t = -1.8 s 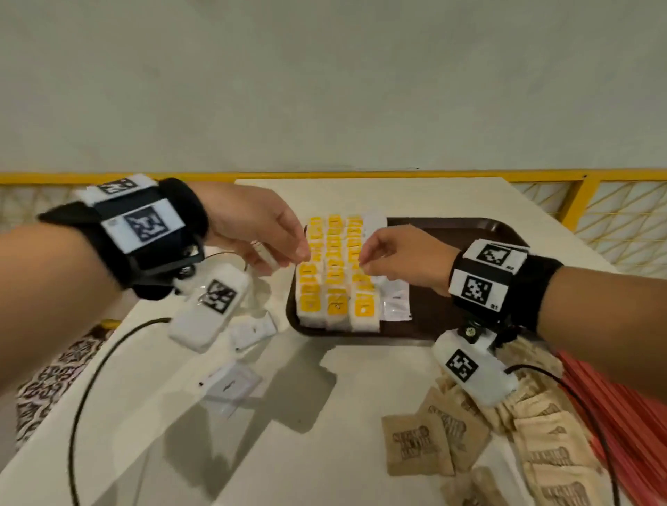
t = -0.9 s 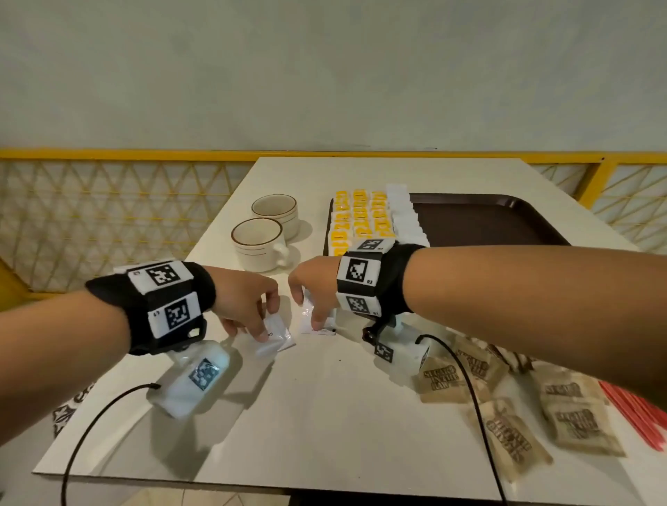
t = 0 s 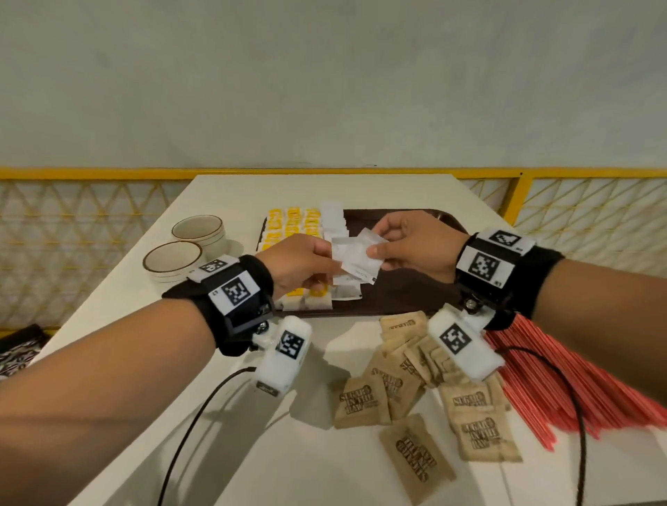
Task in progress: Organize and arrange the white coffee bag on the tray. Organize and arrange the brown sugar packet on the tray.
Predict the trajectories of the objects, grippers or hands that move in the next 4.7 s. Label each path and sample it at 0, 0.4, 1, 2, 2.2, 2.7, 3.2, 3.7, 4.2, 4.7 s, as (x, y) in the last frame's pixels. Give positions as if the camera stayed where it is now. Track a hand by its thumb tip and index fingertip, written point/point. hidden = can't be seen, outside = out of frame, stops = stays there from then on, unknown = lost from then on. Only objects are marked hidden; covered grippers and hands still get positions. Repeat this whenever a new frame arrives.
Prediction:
white coffee sachet: (345, 257) (340, 285) (343, 290) hidden hidden hidden hidden hidden hidden hidden
white coffee sachet: (364, 257) (379, 261) (365, 288) (350, 291) stops
stack of brown sugar packets: (361, 402) (361, 402) (361, 402) (361, 402) (361, 402) (361, 402) (361, 402) (361, 402) (358, 402) (353, 387)
bunch of brown sugar packets: (404, 332) (404, 332) (404, 332) (404, 332) (404, 332) (404, 332) (404, 332) (404, 332) (410, 336) (399, 353)
left hand: (340, 270)/(342, 272) (342, 263)/(343, 265) (344, 269)/(343, 268) (338, 264)/(334, 265) (327, 242)/(326, 248) (305, 219)/(299, 234) (297, 211)/(279, 224) (302, 213)/(302, 217) (387, 405)/(391, 337) (369, 384)/(368, 364)
right hand: (368, 253)/(370, 244) (395, 259)/(391, 245) (371, 278)/(371, 269) (359, 289)/(365, 284) (363, 272)/(364, 269) (356, 263)/(351, 256) (347, 247)/(346, 243) (363, 253)/(352, 244) (417, 365)/(388, 301) (393, 384)/(369, 330)

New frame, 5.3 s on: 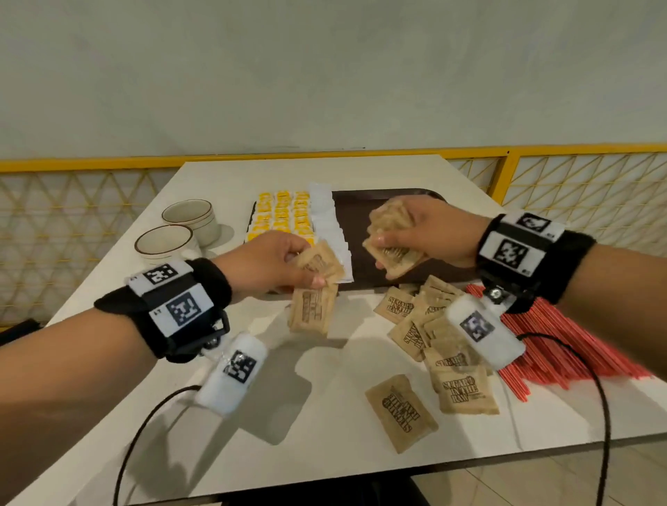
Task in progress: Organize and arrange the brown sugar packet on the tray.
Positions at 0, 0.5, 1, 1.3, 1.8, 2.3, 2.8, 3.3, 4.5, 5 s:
stack of brown sugar packets: (316, 287) (360, 167) (364, 156) (361, 143) (368, 144) (360, 156) (363, 151) (354, 154) (330, 149) (349, 160)
bunch of brown sugar packets: (393, 240) (422, 175) (433, 140) (421, 133) (434, 135) (416, 152) (413, 146) (420, 158) (423, 145) (434, 128)
left hand: (324, 281)/(321, 274) (361, 154)/(359, 151) (361, 156)/(358, 123) (363, 131)/(374, 122) (367, 140)/(379, 133) (352, 116)/(379, 125) (353, 125)/(381, 120) (349, 120)/(374, 122) (360, 155)/(357, 135) (353, 115)/(378, 138)
right hand: (370, 239)/(366, 227) (387, 154)/(392, 162) (406, 134)/(408, 131) (391, 129)/(394, 126) (417, 122)/(409, 116) (386, 131)/(385, 117) (373, 139)/(380, 137) (385, 135)/(380, 140) (400, 125)/(406, 128) (394, 148)/(394, 128)

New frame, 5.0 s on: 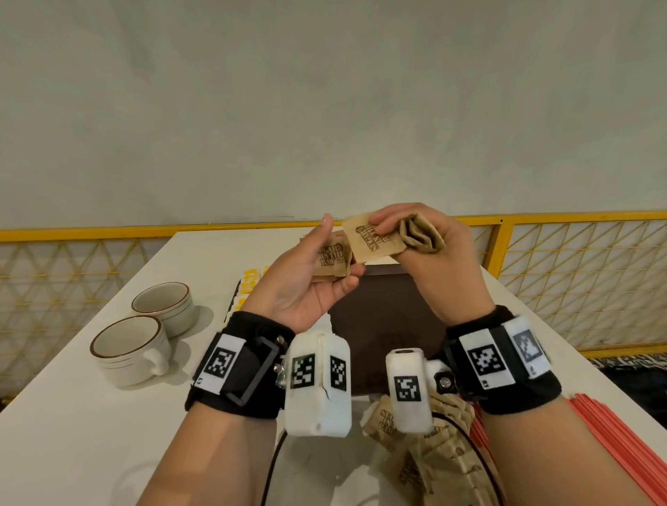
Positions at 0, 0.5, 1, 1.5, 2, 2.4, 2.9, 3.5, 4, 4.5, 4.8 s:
stack of brown sugar packets: (330, 257) (331, 257) (332, 264) (342, 278) (334, 266) (329, 255) (311, 250) (316, 252) (338, 259) (365, 295) (343, 280)
bunch of brown sugar packets: (419, 234) (418, 229) (370, 279) (361, 276) (406, 237) (388, 249) (376, 257) (385, 259) (394, 250) (387, 268) (415, 250)
left hand: (333, 214)/(362, 234) (328, 213)/(361, 235) (315, 219)/(360, 249) (345, 224)/(379, 262) (361, 247)/(367, 249) (361, 255)/(364, 248) (338, 236)/(338, 240) (328, 240)/(330, 232) (345, 239)/(354, 239) (355, 248)/(399, 291) (359, 276)/(369, 255)
right hand: (378, 248)/(377, 230) (375, 234)/(385, 230) (342, 280)/(338, 273) (336, 299)/(331, 249) (395, 212)/(377, 220) (375, 227)/(360, 237) (358, 257)/(360, 239) (364, 272)/(362, 234) (356, 255)/(356, 253) (364, 274)/(358, 272) (394, 258)/(383, 227)

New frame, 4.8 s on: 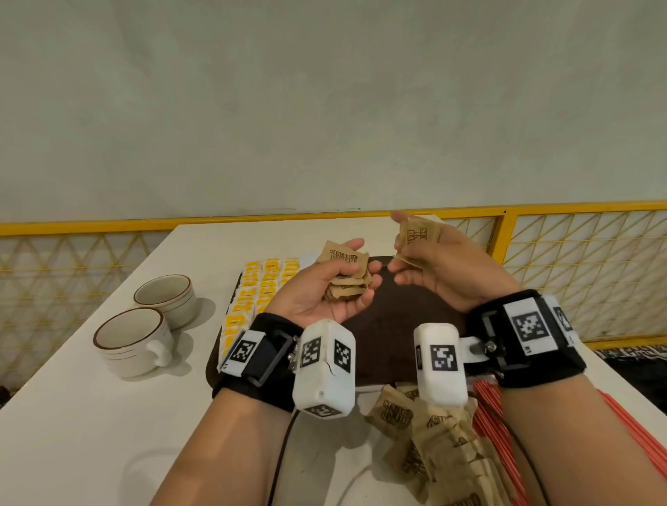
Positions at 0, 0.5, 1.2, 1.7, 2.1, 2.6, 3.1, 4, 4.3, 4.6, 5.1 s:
stack of brown sugar packets: (345, 270) (339, 271) (346, 280) (353, 283) (353, 277) (347, 276) (355, 278) (325, 223) (327, 223) hidden hidden
brown sugar packet: hidden hidden hidden hidden hidden hidden (368, 278) (351, 240) (345, 246) (343, 259) (340, 271)
left hand: (361, 266)/(371, 245) (325, 230)/(355, 249) (334, 231)/(379, 268) (344, 231)/(388, 275) (350, 234)/(382, 264) (368, 275)/(375, 252) (384, 288)/(389, 264) (335, 229)/(338, 232) (332, 234)/(334, 238) (332, 247)/(332, 248) (333, 253)/(332, 253)
right hand: (397, 248)/(385, 217) (404, 229)/(392, 226) (318, 304)/(323, 256) (335, 313)/(347, 274) (326, 306)/(337, 262) (345, 311)/(344, 243) (367, 286)/(359, 264) (355, 243)/(351, 239) (349, 250)/(348, 243) (348, 261)/(346, 255) (352, 268)/(353, 261)

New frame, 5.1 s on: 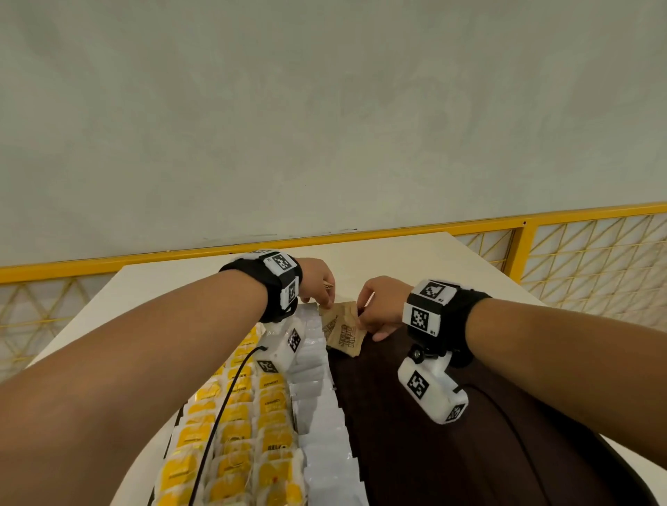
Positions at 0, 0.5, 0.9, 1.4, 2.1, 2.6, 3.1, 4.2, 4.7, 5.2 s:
brown sugar packet: (344, 331) (343, 327) (340, 327) (342, 327) (341, 330) (341, 333) (341, 333) (329, 340) (329, 340) (341, 339)
left hand: (331, 303)/(331, 304) (332, 305)/(330, 305) (332, 306)/(329, 306) (330, 303)/(328, 303) (320, 292)/(315, 292) (291, 318)/(283, 314) (293, 321)/(288, 318) (289, 325)/(282, 321) (293, 322)/(292, 322) (302, 301)/(312, 304)
right hand: (360, 326)/(362, 316) (365, 329)/(359, 319) (357, 328)/(356, 326) (361, 336)/(365, 338) (361, 321)/(364, 322) (358, 320)/(358, 315) (360, 320)/(360, 317) (330, 358)/(319, 351) (341, 328)/(330, 328) (376, 335)/(370, 336)

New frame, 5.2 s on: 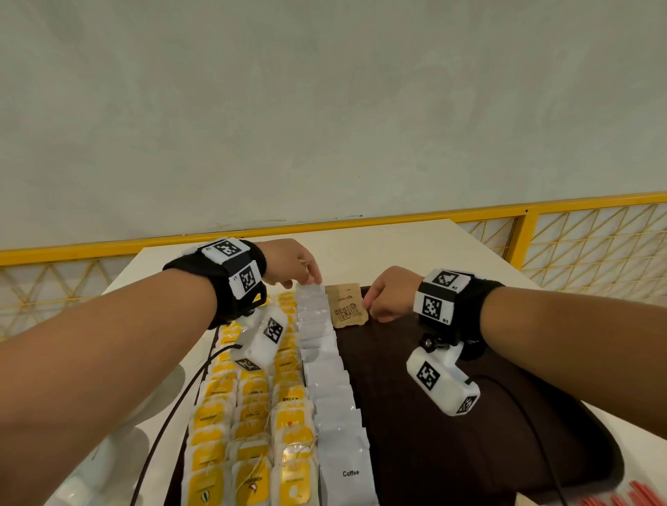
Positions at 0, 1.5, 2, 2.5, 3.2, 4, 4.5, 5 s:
brown sugar packet: hidden (356, 312) (358, 323) (355, 326) (358, 328) (353, 330) stops
left hand: (312, 278)/(321, 281) (339, 291)/(344, 290) (333, 299)/(339, 297) (333, 300)/(337, 297) (344, 308)/(339, 302) (340, 290)/(334, 288) (332, 289)/(325, 287) (332, 284)/(328, 283)
right hand: (379, 310)/(373, 312) (360, 314)/(364, 312) (373, 324)/(371, 310) (373, 326)/(371, 313) (377, 326)/(375, 314) (373, 309)/(372, 311) (370, 312)/(370, 311) (366, 300)/(364, 298)

